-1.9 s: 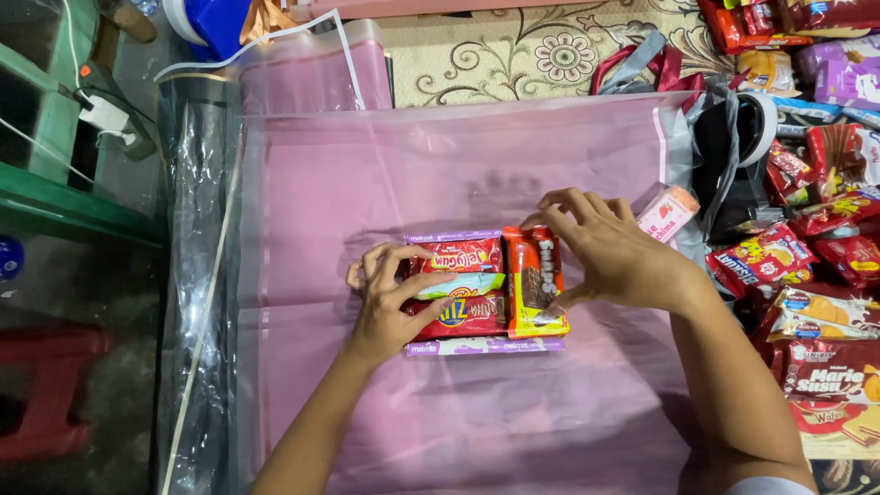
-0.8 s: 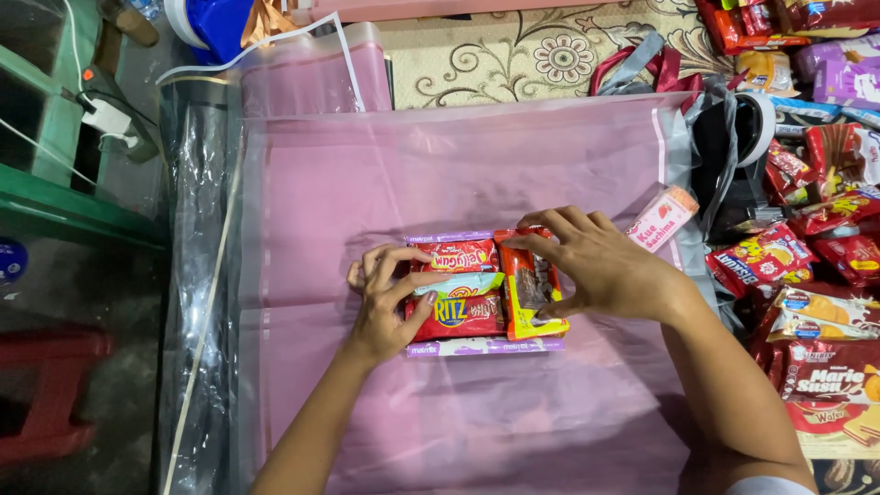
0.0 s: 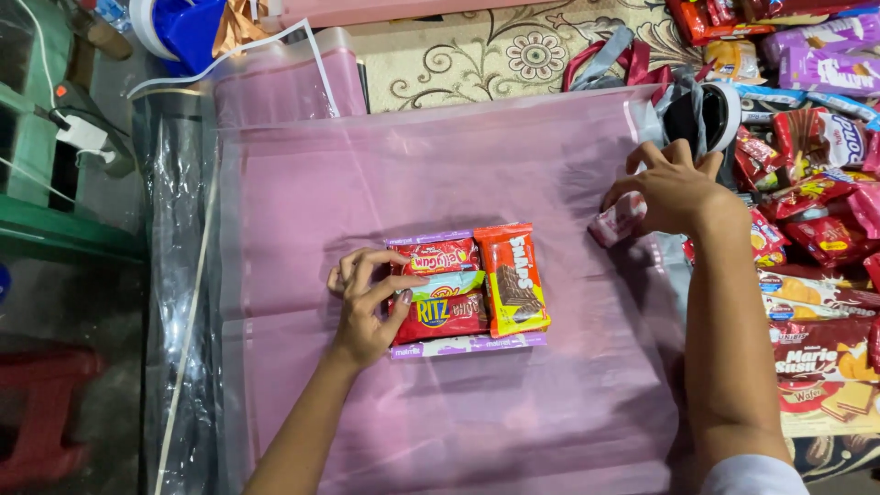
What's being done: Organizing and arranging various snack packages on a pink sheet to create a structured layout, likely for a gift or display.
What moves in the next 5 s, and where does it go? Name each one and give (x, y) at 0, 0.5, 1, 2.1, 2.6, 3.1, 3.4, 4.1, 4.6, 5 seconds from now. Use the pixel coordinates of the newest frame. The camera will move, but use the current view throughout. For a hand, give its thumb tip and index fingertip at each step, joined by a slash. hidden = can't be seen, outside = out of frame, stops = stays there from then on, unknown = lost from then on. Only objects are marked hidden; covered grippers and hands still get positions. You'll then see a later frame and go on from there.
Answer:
pink Kue Sachima snack packet: (620, 219) (446, 301) (423, 325) (442, 317) (460, 313) (454, 315) (436, 317) stops
left hand: (403, 292)/(423, 284) (388, 304)/(419, 286) (372, 315)/(423, 287) (450, 327)/(450, 305) (458, 322)/(457, 290) (459, 323)/(470, 289) (511, 311)/(499, 254) (514, 314)/(501, 253) (454, 380)/(429, 307) (438, 362)/(418, 303)
right hand: (632, 225)/(607, 207) (461, 333)/(461, 266) (425, 340)/(438, 317) (474, 335)/(481, 308) (488, 326)/(478, 304) (528, 290)/(548, 236) (528, 292)/(535, 247) (529, 294)/(536, 234) (519, 390)/(512, 298) (534, 373)/(525, 285)

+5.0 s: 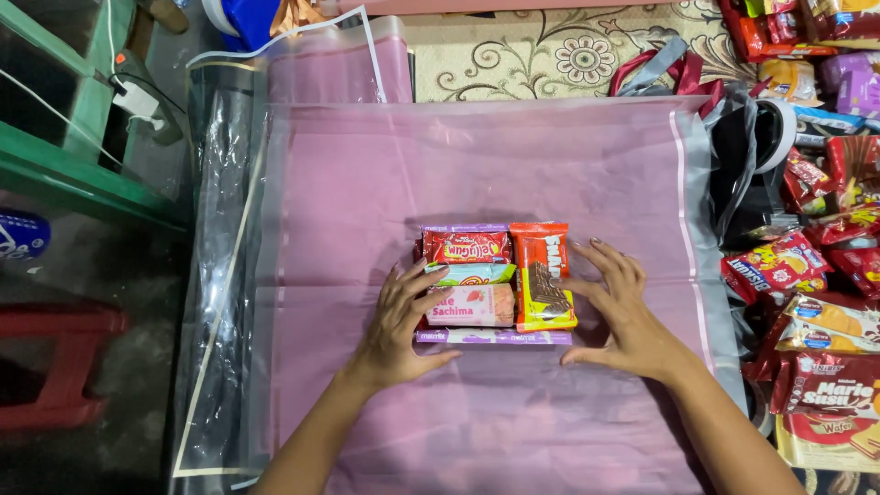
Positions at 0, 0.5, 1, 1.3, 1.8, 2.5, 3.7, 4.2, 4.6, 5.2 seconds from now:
strip of clear tape: hidden hidden hidden hidden hidden hidden (835, 272) (799, 312) (768, 323) (628, 271)
left hand: (462, 351)/(451, 290) (459, 341)/(461, 297) (459, 340)/(465, 311) (460, 339)/(466, 310) (459, 346)/(463, 310) (326, 271)/(329, 251) (766, 220)/(781, 237) (786, 235)/(768, 246) (766, 242)/(759, 247) (647, 171)/(642, 172)
right hand: (558, 372)/(557, 284) (550, 355)/(549, 296) (547, 349)/(542, 300) (546, 349)/(541, 300) (550, 350)/(543, 300) (573, 345)/(559, 293) outside/(871, 346) outside/(848, 446) (788, 407)/(763, 422) (608, 393)/(602, 385)

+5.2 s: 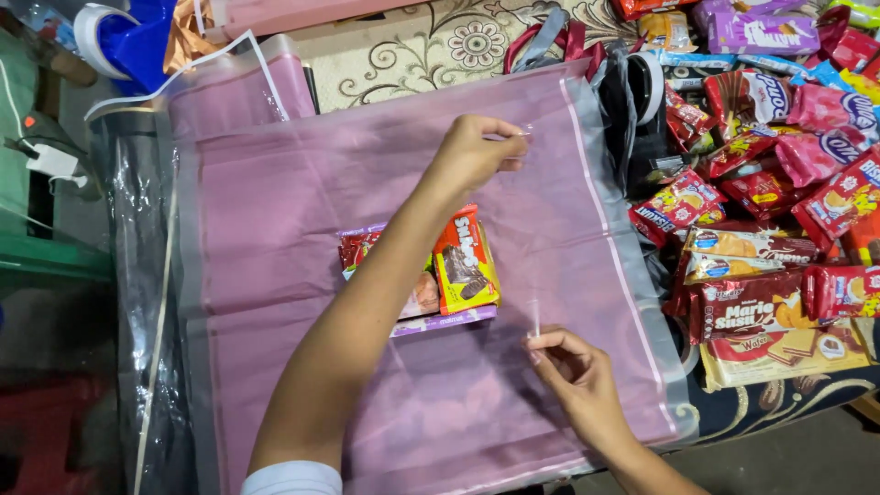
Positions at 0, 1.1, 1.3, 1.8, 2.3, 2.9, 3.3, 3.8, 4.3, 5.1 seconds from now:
strip of clear tape: (532, 237) (465, 265) (466, 266) (465, 264) (465, 261) (467, 264) hidden hidden hidden hidden
strip of clear tape: hidden hidden hidden hidden hidden hidden hidden (676, 154) (689, 168) (657, 257)
left hand: (532, 140)/(530, 142) (455, 195)/(454, 198) (457, 205)/(451, 198) (457, 203)/(448, 204) (437, 204)/(430, 195) (471, 179)/(465, 185) (573, 169)/(579, 162) (645, 182)/(650, 178) (656, 172)/(671, 179) (652, 191)/(659, 206)
right hand: (534, 355)/(529, 348) (476, 346)/(466, 343) (473, 340)/(466, 334) (476, 340)/(465, 330) (473, 339)/(467, 326) (489, 331)/(478, 335) (542, 286)/(549, 321) (703, 141)/(692, 144) (709, 173)/(696, 191) (709, 347)/(656, 354)

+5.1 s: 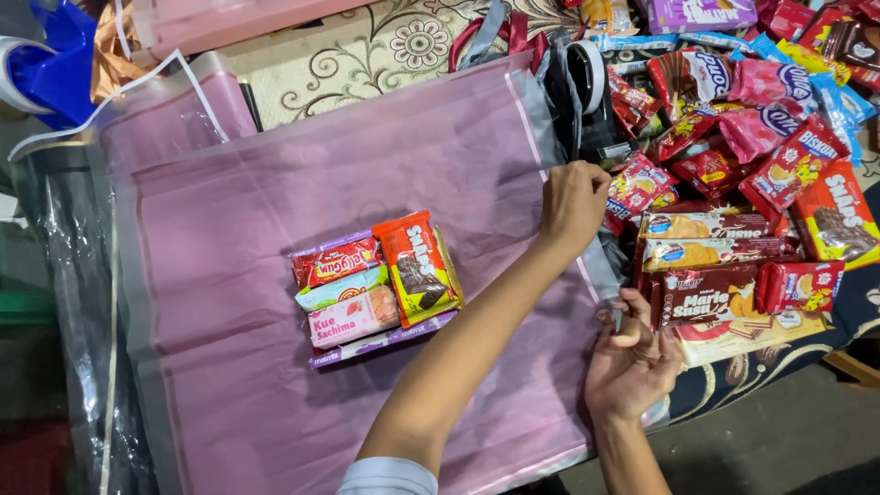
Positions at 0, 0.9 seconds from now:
strip of clear tape: (612, 247) (369, 286)
left hand: (603, 181)/(610, 196) (345, 190)/(344, 188)
right hand: (668, 334)/(617, 346) (399, 395)/(434, 334)

